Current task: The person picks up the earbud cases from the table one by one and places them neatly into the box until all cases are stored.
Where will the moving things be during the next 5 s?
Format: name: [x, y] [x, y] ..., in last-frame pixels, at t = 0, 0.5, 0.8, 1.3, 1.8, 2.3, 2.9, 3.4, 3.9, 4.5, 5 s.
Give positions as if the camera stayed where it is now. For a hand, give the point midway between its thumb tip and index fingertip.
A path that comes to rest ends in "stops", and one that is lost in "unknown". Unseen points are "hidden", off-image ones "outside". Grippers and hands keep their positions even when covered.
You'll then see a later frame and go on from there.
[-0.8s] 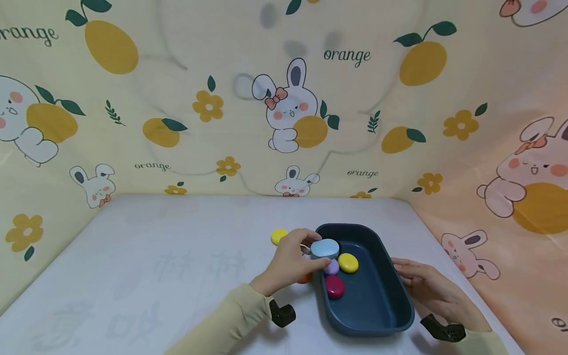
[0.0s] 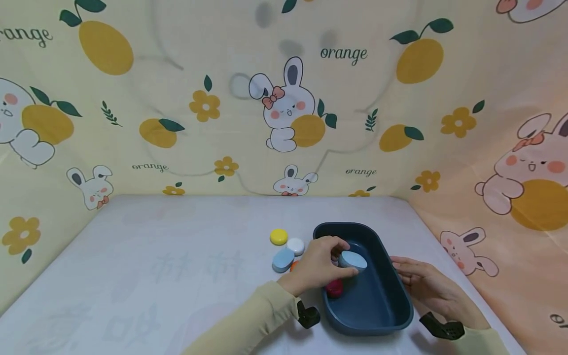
light blue earbud case: [353, 261] [357, 267] [357, 280] stops
left hand: [358, 260] [363, 264] [361, 260] [333, 240] [310, 243] [297, 248] [290, 249] [288, 247] [289, 249] [290, 254] [291, 258]

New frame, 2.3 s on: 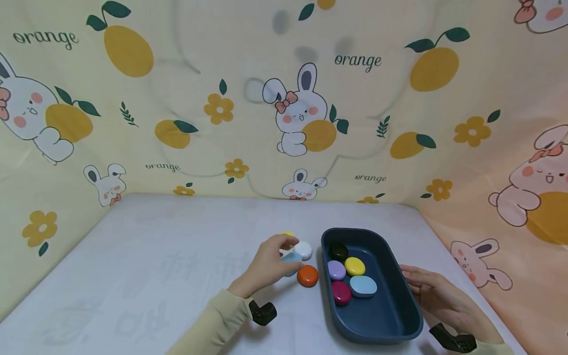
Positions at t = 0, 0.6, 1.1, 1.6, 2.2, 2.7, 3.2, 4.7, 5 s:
left hand: [306, 252] [298, 252] [297, 250] [298, 253] [298, 258] [299, 262] [299, 264] [296, 257] [296, 253]

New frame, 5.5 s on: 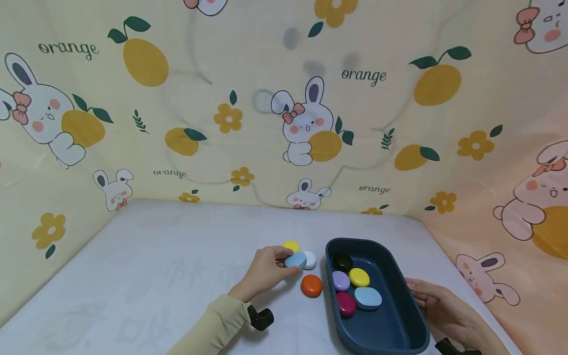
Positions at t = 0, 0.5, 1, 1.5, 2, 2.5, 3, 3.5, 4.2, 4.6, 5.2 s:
light blue earbud case: [296, 260] [297, 260] [316, 256] [344, 272] [358, 285] [362, 292] [369, 303] [365, 326] stops
left hand: [302, 262] [305, 262] [324, 256] [352, 273] [365, 285] [368, 292] [378, 306] [377, 298] [328, 273] [306, 278] [317, 279]

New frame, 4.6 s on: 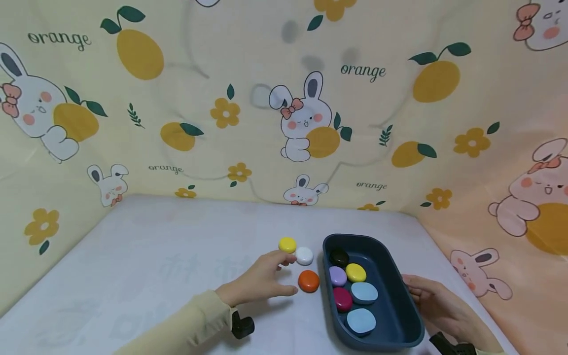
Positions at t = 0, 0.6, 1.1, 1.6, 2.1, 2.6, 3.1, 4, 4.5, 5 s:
left hand: [303, 274] [314, 275] [314, 275] [316, 275] [318, 276] stops

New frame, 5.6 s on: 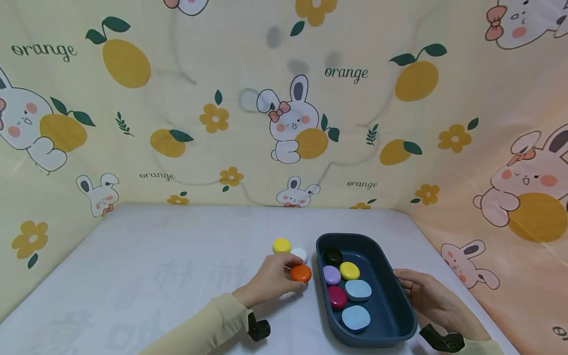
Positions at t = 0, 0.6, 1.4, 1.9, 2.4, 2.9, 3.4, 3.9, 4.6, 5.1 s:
orange earbud case: [301, 273] [304, 264] [322, 263] [336, 272] [344, 281] [355, 294] [375, 316] [379, 314] stops
left hand: [311, 273] [314, 265] [332, 262] [347, 271] [355, 280] [366, 294] [386, 308] [360, 272] [300, 236] [285, 234]

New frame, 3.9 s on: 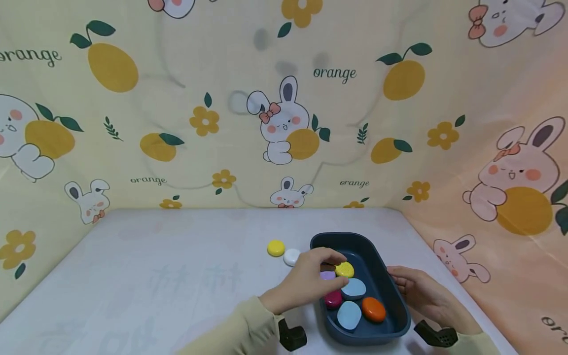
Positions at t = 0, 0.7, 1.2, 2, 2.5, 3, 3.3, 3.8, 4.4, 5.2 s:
left hand: [353, 270] [293, 236] [278, 235] [273, 235] [274, 239] [276, 242] [279, 245] [283, 248] stops

